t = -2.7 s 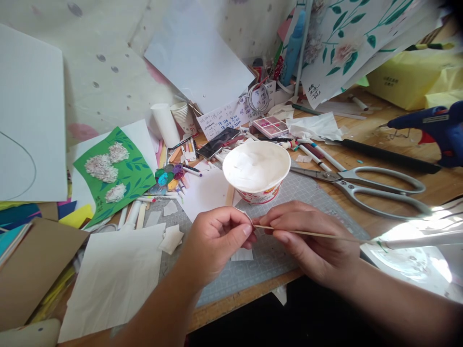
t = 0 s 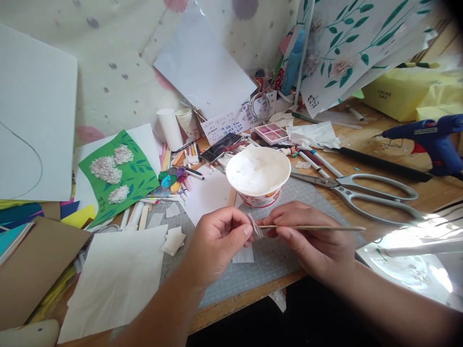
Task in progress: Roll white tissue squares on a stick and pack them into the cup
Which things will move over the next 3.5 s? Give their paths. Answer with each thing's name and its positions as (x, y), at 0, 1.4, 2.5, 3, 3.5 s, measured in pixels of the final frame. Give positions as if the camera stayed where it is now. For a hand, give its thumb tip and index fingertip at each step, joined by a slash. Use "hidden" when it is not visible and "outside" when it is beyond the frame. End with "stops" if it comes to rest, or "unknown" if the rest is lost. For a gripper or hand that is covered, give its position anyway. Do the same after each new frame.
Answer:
thin wooden stick: (312, 227) (291, 205) (306, 163) (301, 218) (302, 209)
small white tissue square: (254, 226) (235, 208) (234, 205) (236, 209) (235, 211)
left hand: (253, 227)/(250, 234) (234, 213)/(234, 224) (232, 212)/(231, 224) (231, 210)/(231, 223) (229, 209)/(222, 224)
right hand: (278, 230)/(273, 229) (258, 211)/(247, 208) (273, 169)/(266, 166) (261, 212)/(248, 210) (275, 215)/(265, 215)

